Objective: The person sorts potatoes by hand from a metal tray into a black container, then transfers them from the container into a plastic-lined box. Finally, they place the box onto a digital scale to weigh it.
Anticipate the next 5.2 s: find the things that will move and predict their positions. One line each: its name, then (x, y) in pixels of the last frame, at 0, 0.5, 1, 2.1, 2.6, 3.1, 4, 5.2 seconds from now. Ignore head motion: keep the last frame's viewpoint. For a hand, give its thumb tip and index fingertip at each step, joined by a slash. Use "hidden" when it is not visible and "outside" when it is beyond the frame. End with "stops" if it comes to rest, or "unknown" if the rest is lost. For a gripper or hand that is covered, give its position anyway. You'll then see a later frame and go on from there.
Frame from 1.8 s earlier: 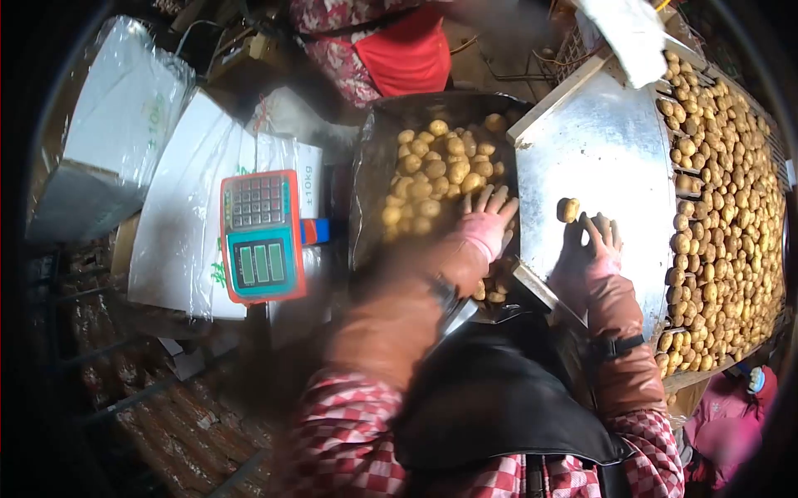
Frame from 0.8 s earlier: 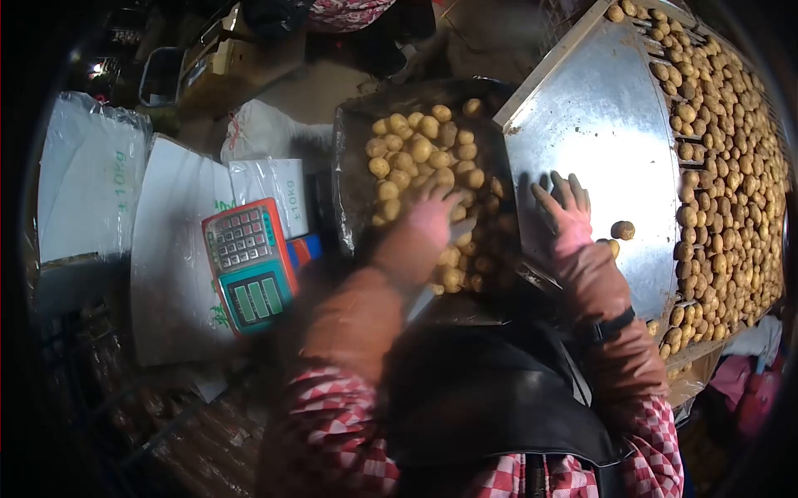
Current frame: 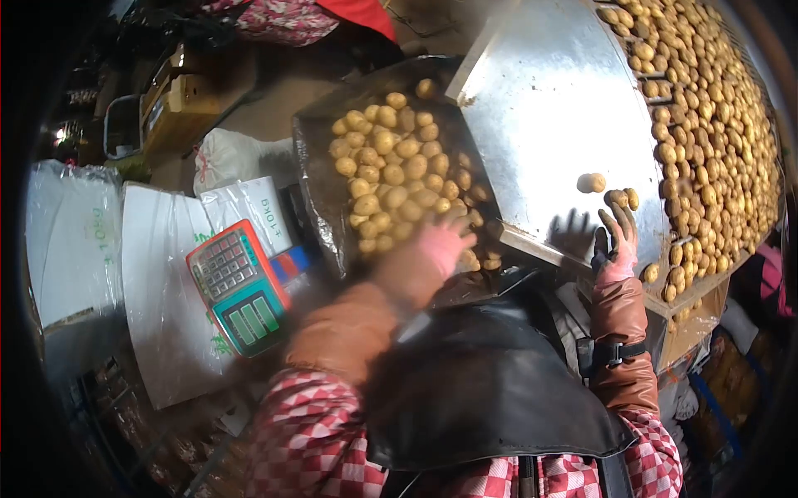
left hand: (453, 253)/(472, 232) (474, 276)/(497, 267) (437, 236)/(442, 206) (451, 129)/(456, 109) (429, 67)/(438, 64) (458, 104)/(456, 93) (423, 286)/(422, 258) (449, 160)/(444, 145)
right hand: (610, 237)/(604, 211) (569, 281)/(568, 265) (587, 291)/(582, 276) (592, 290)/(594, 273) (587, 286)/(589, 273) (589, 278)/(586, 272) (548, 218)/(534, 206) (568, 172)/(544, 126)

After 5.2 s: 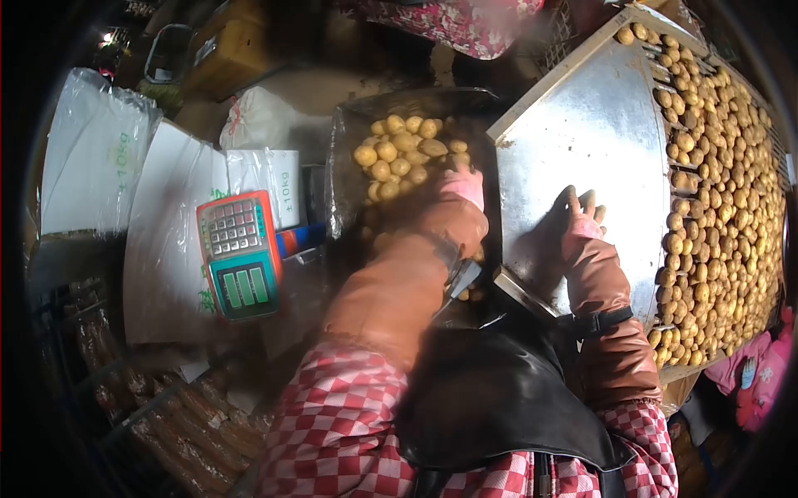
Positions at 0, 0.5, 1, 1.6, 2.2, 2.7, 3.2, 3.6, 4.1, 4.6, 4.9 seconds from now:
round yellow potato: (460, 162) (468, 196) (560, 172) (561, 145) (573, 144) hidden hidden hidden hidden hidden hidden
left hand: (472, 192)/(471, 176) (470, 201)/(467, 177) (556, 179)/(561, 153) (560, 151)/(557, 123) (582, 152)/(571, 118) (587, 154)/(587, 122) (594, 155)/(589, 123) (594, 157)/(589, 124) (585, 157)/(577, 122) (575, 149)/(560, 134) (529, 204)/(527, 180)
right hand: (577, 237)/(568, 188) (567, 220)/(562, 188) (720, 266)/(729, 260) (746, 223)/(751, 226) (707, 166)/(706, 156) (712, 231)/(719, 226) (702, 206)/(709, 189) (681, 141)/(700, 138) (634, 217)/(635, 188) (673, 244)/(682, 226) (647, 262)/(656, 241)

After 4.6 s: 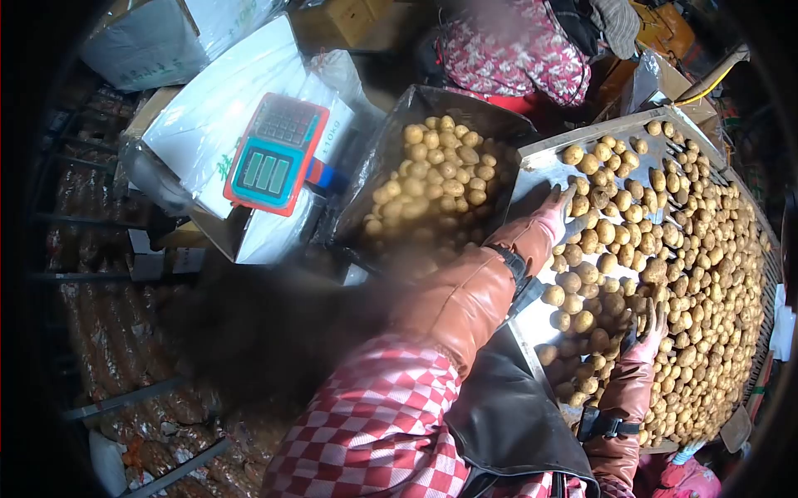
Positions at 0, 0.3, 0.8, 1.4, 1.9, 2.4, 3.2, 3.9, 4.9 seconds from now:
left hand: (572, 196)/(565, 184) (512, 211)/(518, 193) (434, 212)/(451, 177) (393, 205)/(404, 190) (414, 263)/(416, 259) (510, 239)/(512, 234) (468, 217)/(476, 213) (434, 268)/(446, 271) (475, 169)/(465, 140)
right hand: (636, 315)/(651, 300) (603, 304)/(616, 281) (549, 336)/(561, 316) (565, 352)/(584, 344) stops

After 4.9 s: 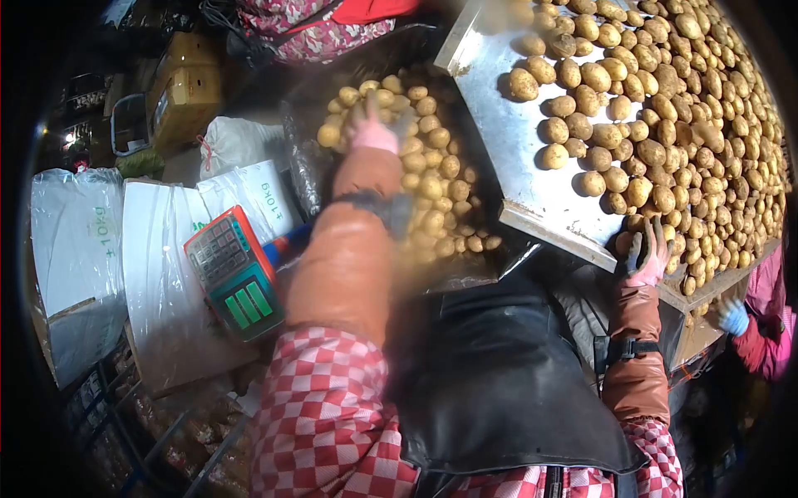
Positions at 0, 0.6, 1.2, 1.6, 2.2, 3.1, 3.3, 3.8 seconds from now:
left hand: (410, 118)/(375, 98) (397, 235)/(391, 222) (392, 157)/(392, 137) (398, 98)/(394, 95) (397, 172)/(379, 143) (411, 190)/(426, 177) (445, 201)/(457, 169) (406, 223)/(399, 207)

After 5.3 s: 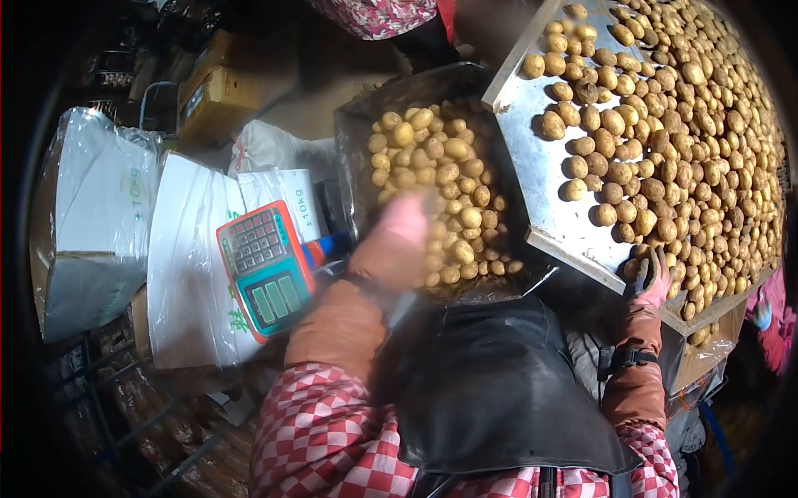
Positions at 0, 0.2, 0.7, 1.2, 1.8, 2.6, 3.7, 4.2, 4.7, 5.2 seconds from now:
left hand: (434, 203)/(432, 187) (381, 146)/(383, 132) (422, 137)/(430, 129) (435, 162)/(429, 128) (435, 291)/(440, 283) (435, 294)/(433, 282) (561, 195)/(553, 176) (551, 160)/(538, 152) (595, 138)/(587, 125) (528, 129)/(516, 104)
right hand: (644, 261)/(652, 248) (644, 262)/(652, 248) (645, 262)/(653, 246) (645, 262)/(653, 248) (645, 262)/(652, 248) (642, 260)/(651, 246) (704, 295)/(706, 282) (693, 301)/(700, 284) stops

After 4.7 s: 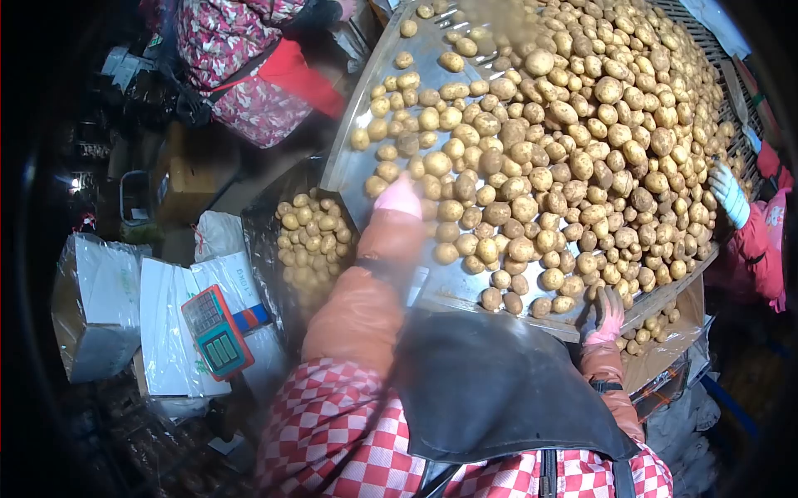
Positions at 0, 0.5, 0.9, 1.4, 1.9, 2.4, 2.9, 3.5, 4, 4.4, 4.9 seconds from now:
left hand: (411, 189)/(408, 177) (336, 209)/(318, 194) (464, 150)/(456, 129) (395, 92)/(395, 77) (395, 87)/(393, 77) (418, 58)/(414, 54) (377, 115)/(377, 103) (476, 85)/(476, 83) (378, 170)/(375, 151) (430, 247)/(439, 232) (398, 254)/(393, 229)
right hand: (594, 308)/(601, 287) (593, 305)/(601, 286) (596, 305)/(603, 286) (616, 274)/(623, 262) (609, 246)/(610, 233) (606, 247)/(613, 233) (612, 251)/(615, 239) (617, 258)/(617, 246) (587, 239)/(587, 218) (545, 237)/(530, 221) (626, 280)/(635, 263)

